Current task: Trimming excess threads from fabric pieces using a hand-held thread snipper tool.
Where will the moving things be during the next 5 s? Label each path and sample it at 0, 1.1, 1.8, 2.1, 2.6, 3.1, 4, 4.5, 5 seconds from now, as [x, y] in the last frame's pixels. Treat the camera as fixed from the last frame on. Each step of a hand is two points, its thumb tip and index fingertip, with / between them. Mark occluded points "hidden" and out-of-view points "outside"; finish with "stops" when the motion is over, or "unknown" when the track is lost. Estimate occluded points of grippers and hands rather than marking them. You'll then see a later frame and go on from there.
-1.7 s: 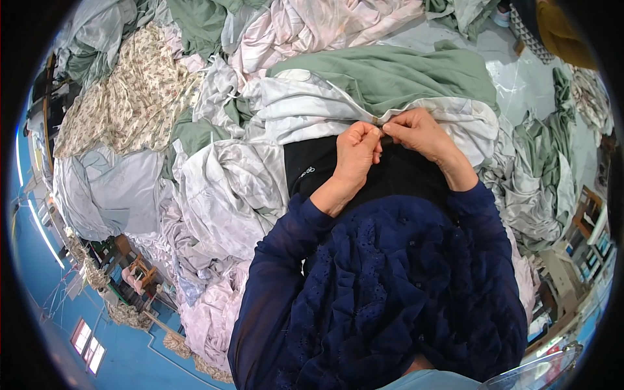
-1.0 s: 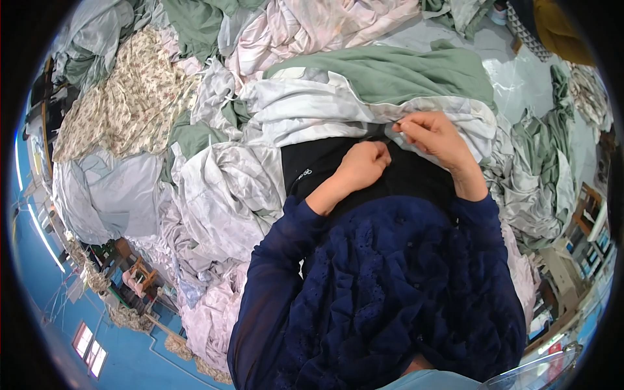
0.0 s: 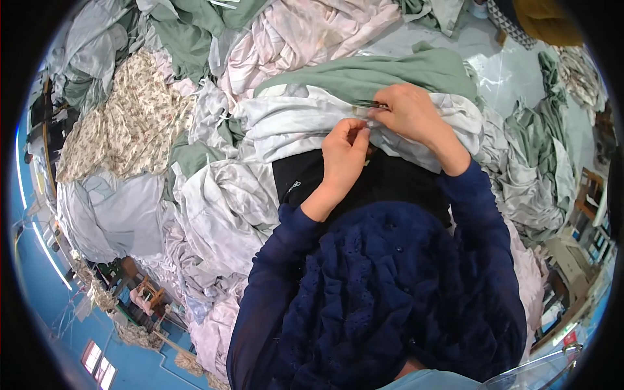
black thread snips: [380, 105] [390, 95] [391, 104] [390, 103] [390, 104] [391, 105] hidden hidden hidden
left hand: [366, 131]/[366, 129] [370, 128]/[370, 129] [376, 126]/[377, 123] [378, 125]/[380, 126] [371, 131]/[373, 134] [357, 140]/[361, 141] [365, 144]/[365, 148] [363, 151]/[364, 156] [362, 151]/[363, 155]
right hand: [376, 114]/[380, 103] [377, 102]/[393, 113] [380, 113]/[392, 123] [379, 112]/[390, 123] [378, 112]/[389, 123] [378, 113]/[387, 123] [394, 133]/[390, 143] [378, 143]/[379, 153] [378, 140]/[379, 149]

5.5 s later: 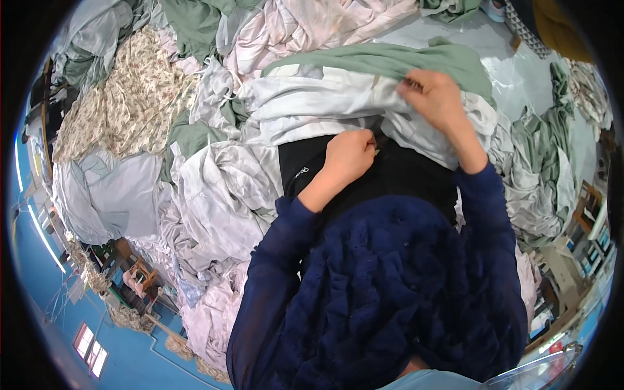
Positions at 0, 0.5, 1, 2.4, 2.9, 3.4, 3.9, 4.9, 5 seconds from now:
green and pale gray patterned fabric piece: [371, 94] [380, 92] [375, 90] [417, 102] [415, 98] [406, 97] [405, 97] [392, 94] [388, 94]
black thread snips: [413, 85] [435, 58] [446, 63] [503, 116] [479, 105] stops
left hand: [370, 145]/[369, 147] [380, 146]/[375, 143] [327, 59]/[323, 53] [425, 98]/[431, 89] [441, 94]/[446, 93] [436, 81]/[438, 85] [403, 73]/[405, 67] [434, 92]/[434, 95] [413, 91]/[413, 91]
right hand: [402, 91]/[406, 82] [417, 63]/[422, 68] [428, 64]/[431, 69] [500, 102]/[503, 105] [474, 92]/[475, 96] stops

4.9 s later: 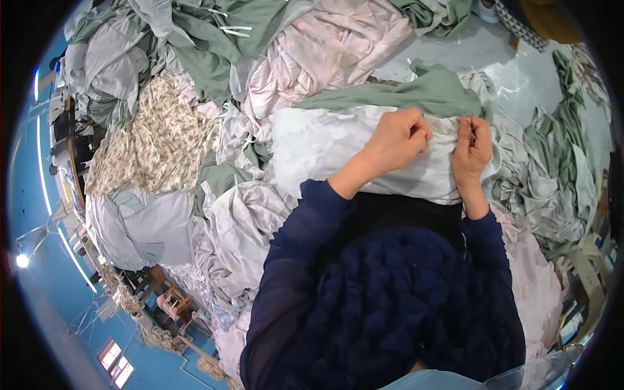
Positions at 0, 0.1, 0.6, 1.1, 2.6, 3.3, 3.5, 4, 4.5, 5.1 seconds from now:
black thread snips: [473, 134] [472, 133] [471, 134] [469, 132] [465, 128] [519, 173] [518, 175] [513, 174] [511, 174] [521, 169]
left hand: [423, 132]/[424, 135] [404, 133]/[404, 133] [305, 130]/[309, 129] [422, 132]/[420, 123] [313, 110]/[313, 113] [365, 137]/[363, 137] [389, 135]/[385, 130] [393, 123]/[390, 124] [391, 117]/[389, 120] [407, 138]/[387, 123]
right hand: [465, 122]/[465, 123] [466, 122]/[465, 122] [464, 121]/[464, 122] [463, 121]/[464, 123] [456, 123]/[459, 110] [506, 166]/[509, 169] [505, 169]/[508, 172] [501, 167]/[503, 171] [500, 167]/[503, 170] [506, 154]/[509, 152]

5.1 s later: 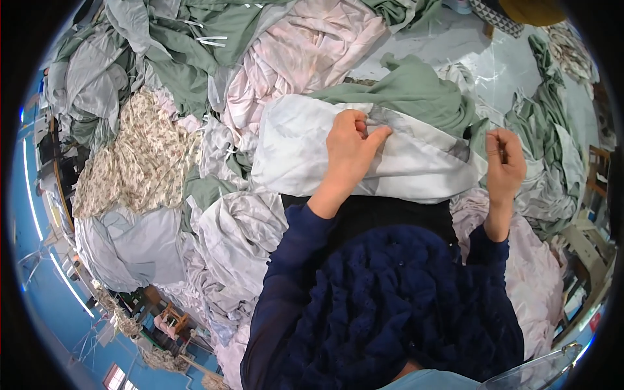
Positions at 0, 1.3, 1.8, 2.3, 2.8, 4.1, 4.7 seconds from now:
black thread snips: [503, 151] [393, 127] [393, 128] [385, 129] [377, 129] stops
left hand: [386, 133]/[365, 120] [363, 119]/[366, 123] [373, 122]/[372, 126] [369, 127]/[367, 131] [372, 132]/[370, 136] [366, 126]/[364, 129] [370, 129]/[368, 133]
right hand: [487, 138]/[489, 135] [393, 135]/[394, 118] [393, 135]/[396, 118] [392, 137]/[390, 122] [388, 136]/[385, 124] stops

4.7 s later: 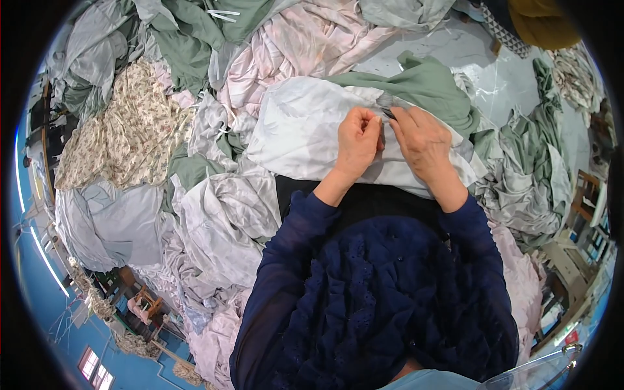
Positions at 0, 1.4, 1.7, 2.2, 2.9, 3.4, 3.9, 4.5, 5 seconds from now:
green and pale gray patterned fabric piece: [371, 129] [369, 127] [371, 127] [369, 127] [371, 126] [364, 124] [396, 133] [411, 135] [404, 143]
black thread snips: [389, 114] [403, 113] [403, 112] [402, 112] [405, 112] [443, 125] [506, 168] [478, 184] [460, 208]
left hand: [379, 118]/[376, 121] [376, 107]/[374, 104] [358, 111]/[352, 111] [378, 107]/[376, 104] [351, 113]/[347, 115] [355, 178]/[354, 172] [358, 197]/[365, 182] [376, 138]/[382, 129] [321, 164]/[329, 160]
right hand: [396, 124]/[396, 112] [403, 120]/[408, 105] [404, 120]/[408, 105] [403, 121]/[407, 104] [406, 121]/[409, 105] [428, 122]/[436, 110] [501, 163]/[496, 161] [463, 189]/[469, 176] [462, 205]/[466, 200]

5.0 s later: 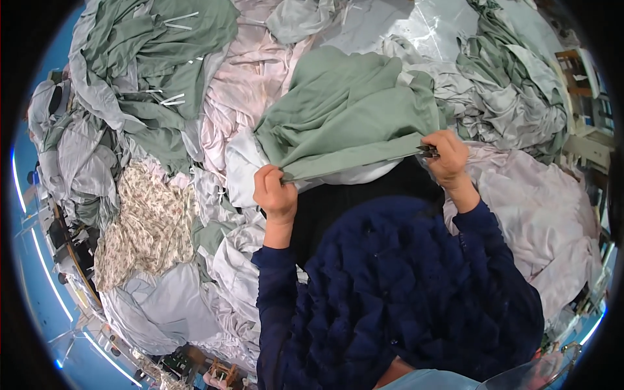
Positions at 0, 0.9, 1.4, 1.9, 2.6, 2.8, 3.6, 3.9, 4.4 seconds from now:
green and pale gray patterned fabric piece: [341, 125] [330, 143] [335, 142] [337, 137] [323, 126] [320, 128] [295, 147] [287, 146] [313, 101]
black thread snips: [429, 151] [444, 133] [459, 125] [462, 126] [471, 60] [471, 49] [333, 176] [352, 150] hidden
left hand: [279, 179]/[281, 172] [211, 235]/[207, 242] [209, 236]/[207, 239] [209, 239]/[211, 243] [244, 223]/[246, 232] [250, 216]/[248, 227] [246, 221]/[243, 229] [251, 212]/[248, 213] [155, 196]/[154, 187]
right hand: [431, 148]/[428, 140] [444, 127]/[442, 119] [454, 119]/[456, 114] [454, 118]/[456, 114] [482, 38]/[485, 38] [462, 55]/[468, 55] [341, 166]/[311, 155] [353, 148]/[335, 144] unknown

